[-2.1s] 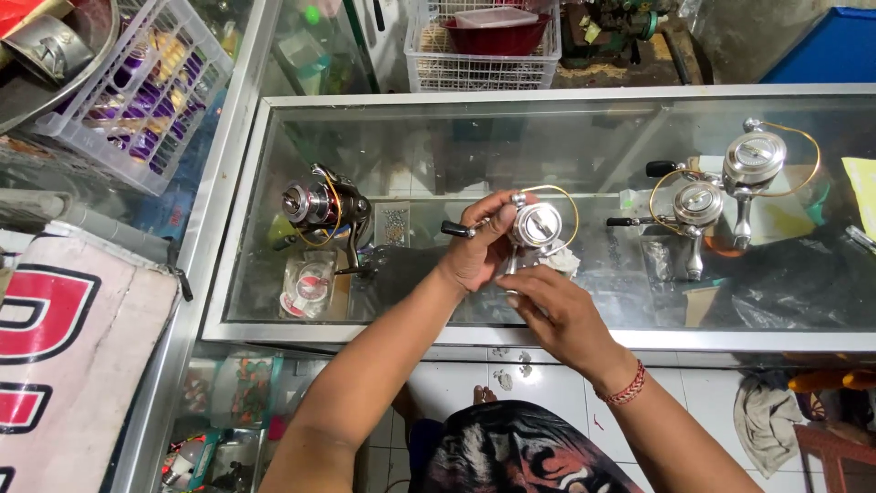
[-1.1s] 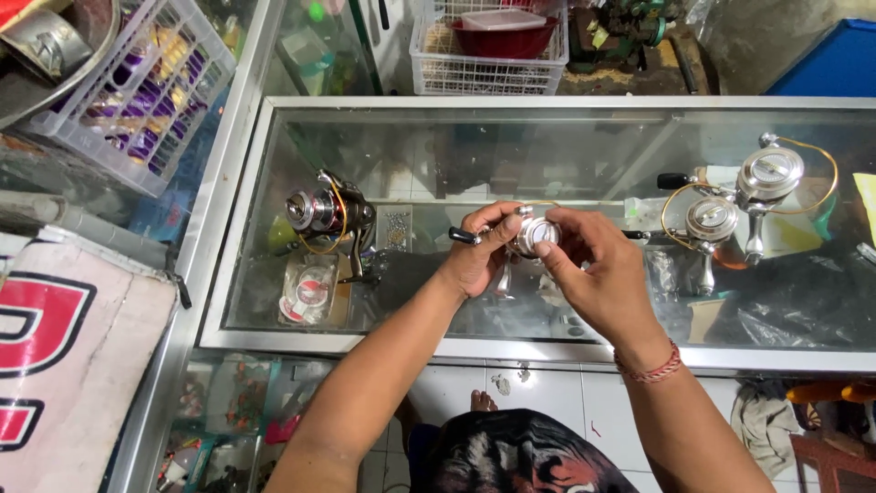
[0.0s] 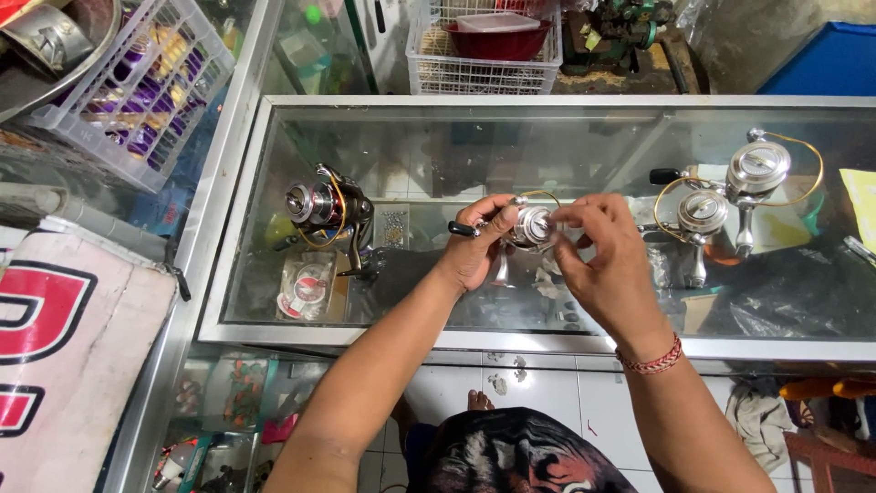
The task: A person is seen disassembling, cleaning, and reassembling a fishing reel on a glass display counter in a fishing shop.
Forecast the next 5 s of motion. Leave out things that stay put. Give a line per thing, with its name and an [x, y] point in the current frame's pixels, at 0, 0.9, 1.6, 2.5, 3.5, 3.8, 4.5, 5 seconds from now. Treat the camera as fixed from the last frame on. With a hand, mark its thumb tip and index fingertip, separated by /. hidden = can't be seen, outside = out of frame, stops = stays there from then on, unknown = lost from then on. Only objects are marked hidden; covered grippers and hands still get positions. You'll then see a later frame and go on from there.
small silver drag knob: [539, 226] [544, 228] [548, 239] stops
left hand: [514, 208]/[521, 203] [523, 212]/[524, 205] stops
right hand: [557, 237]/[554, 216] [545, 238]/[560, 229] [549, 239]/[560, 229] [569, 243]/[547, 251] [574, 232]/[557, 241] [553, 244]/[547, 233] [561, 241]/[548, 255] [561, 248]/[542, 242]

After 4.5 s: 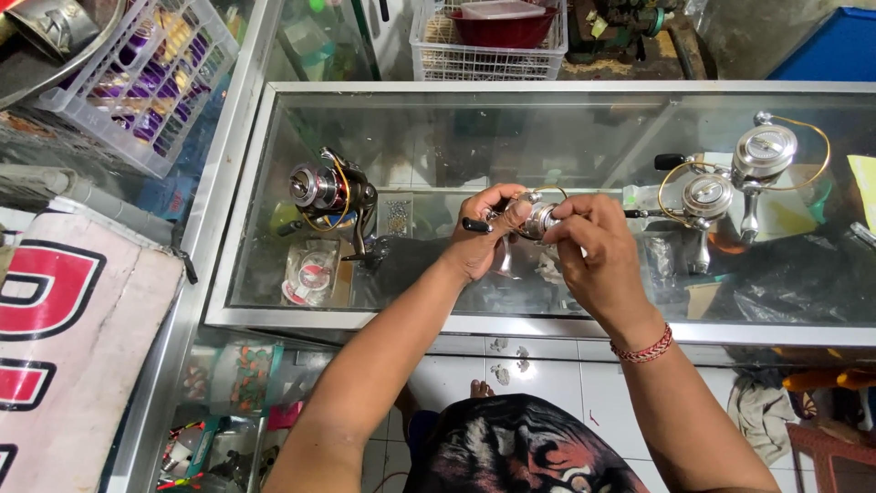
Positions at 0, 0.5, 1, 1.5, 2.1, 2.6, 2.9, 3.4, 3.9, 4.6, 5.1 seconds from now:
right hand: [564, 226]/[550, 240] [563, 234]/[544, 228] [555, 229]/[554, 223] [552, 227]/[560, 214] [560, 226]/[552, 219] [552, 225]/[561, 219] [557, 235]/[540, 249] [562, 230]/[542, 232] [556, 230]/[546, 223] [559, 227]/[540, 224] [555, 224]/[547, 219]

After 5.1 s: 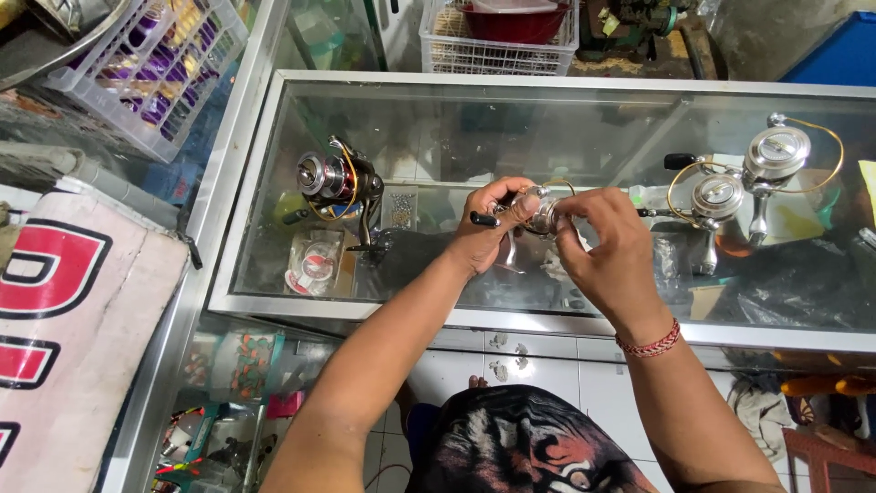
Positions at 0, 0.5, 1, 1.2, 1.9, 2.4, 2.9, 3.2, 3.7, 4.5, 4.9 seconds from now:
small silver drag knob: [553, 215] [558, 216] [557, 210] [550, 206] [552, 205] [553, 205] [553, 202] stops
right hand: [565, 219]/[558, 213] [566, 219]/[565, 208] [564, 211]/[569, 206] [563, 214]/[548, 212] [566, 213]/[543, 221] [562, 208]/[556, 204] [555, 204]/[562, 201] [574, 207]/[545, 207] [566, 216]/[546, 210] [568, 211]/[551, 203] [553, 200]/[561, 195]

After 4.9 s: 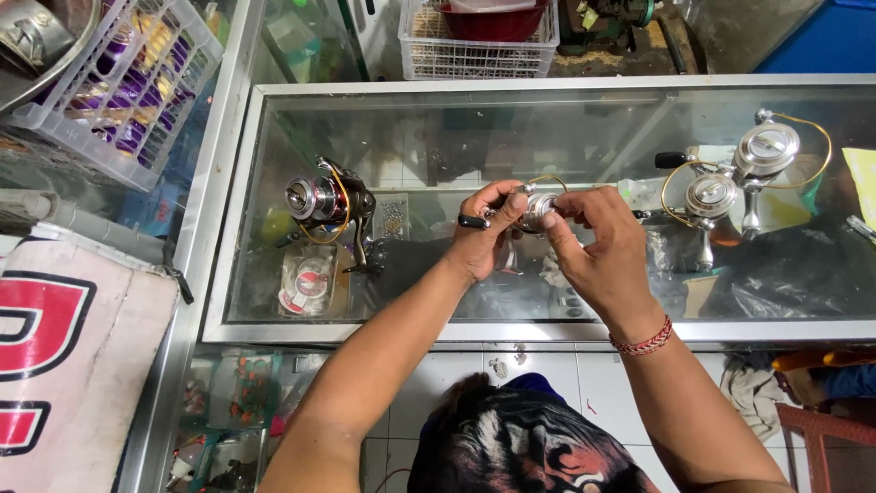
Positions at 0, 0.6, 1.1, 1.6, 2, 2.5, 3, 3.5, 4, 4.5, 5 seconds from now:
right hand: [550, 214]/[558, 208] [558, 204]/[558, 203] [570, 206]/[549, 208] [560, 222]/[532, 220] [551, 211]/[553, 203] [551, 212]/[546, 208] [558, 210]/[546, 208] [551, 210]/[552, 201] [551, 206]/[553, 203] [551, 205]/[555, 200] [575, 197]/[559, 193]

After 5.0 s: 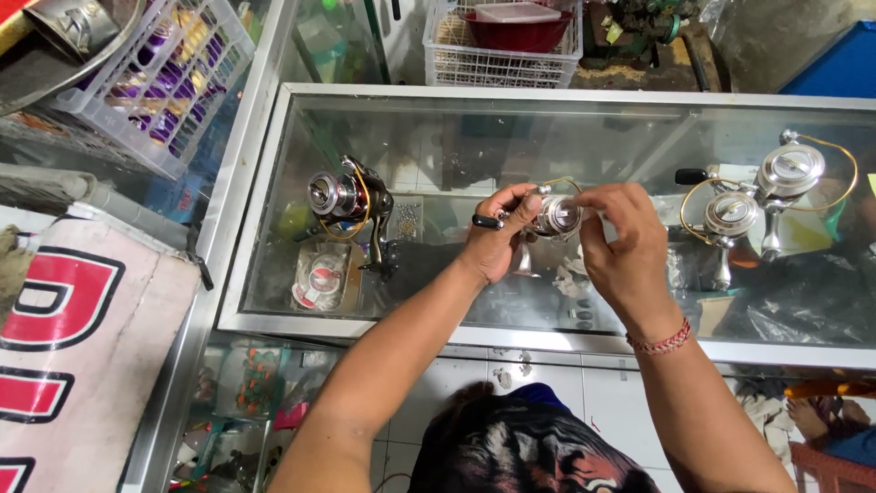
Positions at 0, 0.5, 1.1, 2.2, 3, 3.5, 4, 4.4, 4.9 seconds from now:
right hand: [591, 208]/[575, 203] [574, 224]/[556, 219] [571, 233]/[563, 234] [573, 217]/[557, 218] [563, 214]/[576, 209] [584, 206]/[565, 211] [566, 211]/[566, 209] [575, 218]/[556, 226] [546, 229]/[560, 192]

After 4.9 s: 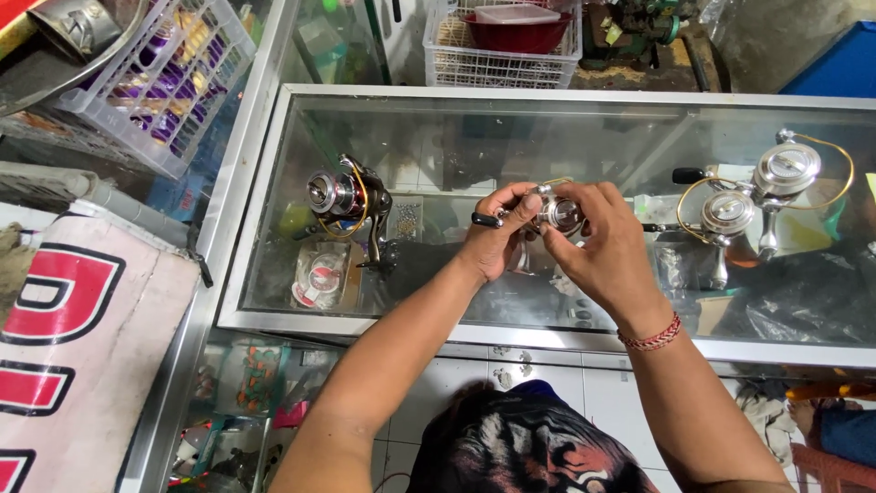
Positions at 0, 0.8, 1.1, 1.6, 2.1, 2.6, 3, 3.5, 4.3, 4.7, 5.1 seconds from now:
silver spinning reel with gold bail: [538, 219] [530, 213] [529, 211] [528, 211] [530, 213] [531, 217] [531, 219] [528, 212] stops
silver reel spool: [563, 215] [584, 205] [576, 211] stops
small silver drag knob: [567, 212] [588, 204] [582, 209] [581, 211] [601, 190] hidden hidden hidden [597, 197] stops
left hand: [539, 196]/[540, 188] [524, 183]/[531, 181] [521, 181]/[530, 182] [521, 180]/[530, 181] [523, 184]/[530, 183] [527, 186]/[532, 183] [534, 192]/[539, 186] [522, 183]/[530, 182] [509, 178]/[522, 177] stops
right hand: [543, 227]/[557, 191] [564, 214]/[578, 190] [584, 219]/[584, 190] [584, 212]/[585, 206] [610, 189]/[611, 194] [567, 225]/[558, 197] [549, 222]/[546, 210] [581, 230]/[580, 218] [540, 254]/[539, 250] stops

